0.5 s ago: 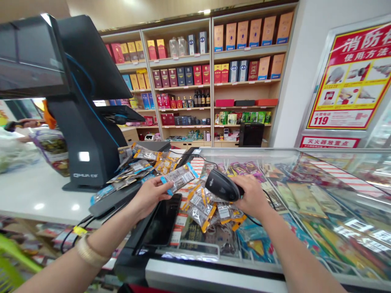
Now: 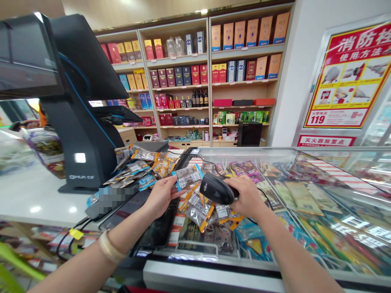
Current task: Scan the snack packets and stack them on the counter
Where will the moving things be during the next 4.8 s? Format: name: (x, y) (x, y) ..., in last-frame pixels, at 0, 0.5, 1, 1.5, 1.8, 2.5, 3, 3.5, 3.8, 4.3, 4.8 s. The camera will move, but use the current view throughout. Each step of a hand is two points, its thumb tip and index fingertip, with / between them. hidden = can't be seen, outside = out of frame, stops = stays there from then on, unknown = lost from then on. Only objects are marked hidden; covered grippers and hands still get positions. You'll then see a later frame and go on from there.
black handheld barcode scanner: (217, 190) (216, 190) (234, 171) (233, 174) (232, 175) (229, 178) (225, 182) (218, 189) (217, 190) (233, 172) (235, 173)
blue-edged snack packet: (188, 177) (199, 176) (216, 190) (217, 194) stops
blue-edged snack packet: hidden hidden hidden hidden hidden (134, 168) (174, 168) (181, 186) (183, 188) (202, 185) (209, 188)
left hand: (180, 176)/(184, 179) (196, 174)/(193, 183) (205, 182)/(205, 183) (130, 181)/(127, 173) (117, 182)/(112, 178) (130, 167)/(135, 162) (165, 192)/(177, 183) (178, 196)/(178, 199) (178, 196)/(179, 199) (201, 190)/(205, 181) (188, 188)/(191, 171)
right hand: (228, 197)/(220, 187) (228, 198)/(220, 188) (241, 182)/(238, 173) (240, 184)/(237, 174) (239, 185)/(236, 176) (236, 186)/(233, 178) (235, 190)/(228, 181) (230, 195)/(223, 186) (228, 196)/(222, 188) (243, 180)/(238, 171) (244, 182)/(240, 173)

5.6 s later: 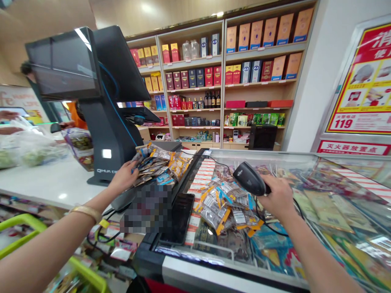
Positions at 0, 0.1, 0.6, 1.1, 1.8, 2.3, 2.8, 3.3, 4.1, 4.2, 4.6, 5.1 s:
black handheld barcode scanner: (250, 179) (250, 179) (245, 183) (232, 196) (233, 191) (253, 174) (255, 175) (254, 176) (237, 189) (236, 190) (233, 189) (246, 180)
blue-edged snack packet: (141, 155) (138, 157) (167, 157) (204, 170) (213, 174) (234, 192) (235, 195) (235, 195) hidden hidden hidden hidden
orange-edged snack packet: hidden hidden hidden hidden hidden hidden hidden (158, 154) (209, 168) (212, 170) (212, 171) (209, 188)
left hand: (136, 168)/(137, 163) (132, 167)/(133, 160) (166, 168)/(163, 154) (201, 180)/(201, 167) (211, 184)/(214, 169) (232, 198)/(231, 179) (161, 158)/(161, 153) (157, 154)/(157, 150) (209, 178)/(201, 163) (211, 178)/(204, 165) (212, 182)/(206, 168) (206, 188)/(200, 180)
right hand: (260, 189)/(254, 178) (260, 189)/(254, 179) (256, 191)/(249, 181) (244, 202)/(235, 191) (247, 198)/(239, 187) (262, 185)/(258, 174) (263, 186)/(259, 176) (263, 187)/(259, 176) (243, 198)/(239, 189) (242, 200)/(238, 190) (240, 200)/(235, 190) (250, 191)/(247, 181)

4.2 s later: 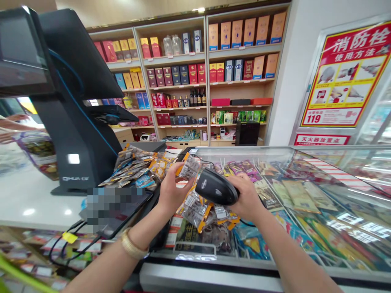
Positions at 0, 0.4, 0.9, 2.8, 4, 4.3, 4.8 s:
black handheld barcode scanner: (217, 187) (214, 186) (227, 176) (223, 183) (209, 201) (209, 200) (212, 194)
orange-edged snack packet: (190, 169) (192, 170) (190, 188) (166, 225) stops
blue-edged snack packet: hidden hidden hidden hidden (174, 182) (182, 180) (188, 180)
left hand: (191, 178)/(183, 164) (193, 181)/(186, 167) (187, 188)/(182, 180) unknown
right hand: (222, 197)/(218, 187) (220, 197)/(215, 188) (230, 187)/(227, 178) (229, 192)/(224, 183) (220, 203)/(212, 195) (220, 204)/(212, 195) (223, 201)/(215, 192)

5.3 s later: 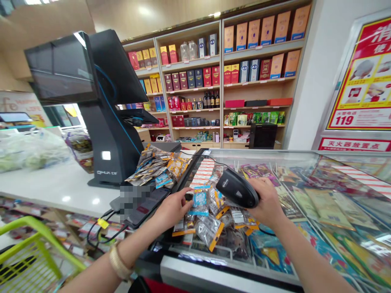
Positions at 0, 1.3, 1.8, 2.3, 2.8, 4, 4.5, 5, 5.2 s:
black handheld barcode scanner: (237, 188) (229, 196) (225, 201) (231, 192) (236, 187) (232, 188) (230, 190) (228, 190) (233, 188)
blue-edged snack packet: hidden (185, 174) (205, 177) (205, 179) (203, 200) stops
orange-edged snack packet: hidden hidden hidden hidden hidden (188, 162) (198, 169) (207, 171) (206, 174)
left hand: (192, 201)/(193, 191) (181, 179)/(175, 179) (197, 186)/(196, 189) (197, 186)/(198, 190) (180, 181)/(181, 174) (187, 168)/(184, 165) (198, 177)/(194, 173) (210, 185)/(206, 179) (207, 182)/(201, 179)
right hand: (244, 197)/(239, 188) (241, 204)/(232, 194) (237, 207)/(228, 197) (240, 202)/(232, 192) (243, 196)/(238, 187) (241, 198)/(235, 186) (240, 201)/(234, 189) (239, 202)/(231, 191) (239, 198)/(234, 187)

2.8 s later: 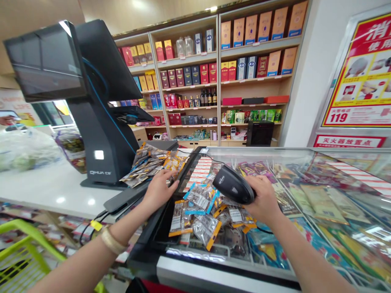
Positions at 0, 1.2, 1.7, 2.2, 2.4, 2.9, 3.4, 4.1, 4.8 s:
black handheld barcode scanner: (233, 185) (229, 186) (227, 189) (225, 188) (230, 187) (232, 186) (234, 183) (229, 188) (226, 190)
orange-edged snack packet: hidden (184, 161) (195, 168) (204, 170) (203, 172) (204, 191) stops
orange-edged snack packet: hidden hidden hidden hidden hidden hidden (180, 158) (190, 161) (206, 171)
left hand: (177, 181)/(178, 173) (184, 167)/(181, 164) (195, 176)/(191, 172) (207, 183)/(203, 178) (204, 180)/(198, 178) (180, 174)/(184, 166) (179, 163)/(183, 162) (188, 172)/(188, 149) (199, 183)/(201, 157)
right hand: (240, 194)/(235, 186) (239, 196)/(232, 184) (238, 199)/(231, 187) (236, 200)/(229, 190) (237, 196)/(232, 185) (239, 195)/(234, 187) (240, 193)/(237, 183) (239, 197)/(232, 187) (234, 199)/(230, 194)

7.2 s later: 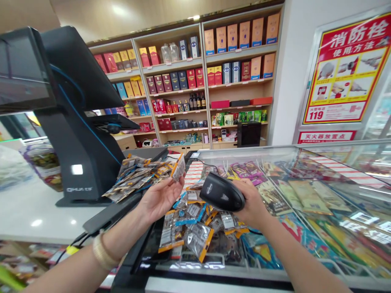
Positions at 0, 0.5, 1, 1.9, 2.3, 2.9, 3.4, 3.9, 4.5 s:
black handheld barcode scanner: (222, 193) (221, 193) (234, 183) (229, 186) (226, 187) (226, 186) (235, 177) stops
orange-edged snack packet: (178, 168) (188, 176) (198, 190) (198, 190) (198, 190) hidden hidden hidden hidden
orange-edged snack packet: hidden hidden hidden (161, 153) (178, 163) (191, 169) (201, 175) (203, 189) (203, 189)
left hand: (173, 180)/(179, 171) (182, 184)/(186, 178) (180, 176)/(182, 170) (156, 162)/(159, 156) (176, 179)/(175, 169) (190, 186)/(183, 171) (196, 189)/(193, 175) (177, 173)/(179, 168) (165, 166)/(163, 164)
right hand: (228, 202)/(223, 196) (226, 202)/(223, 198) (238, 193)/(235, 190) (234, 195)/(230, 188) (231, 197)/(227, 188) (229, 197)/(225, 187) (236, 189)/(233, 181) (238, 187)/(237, 181) (239, 188)/(238, 186)

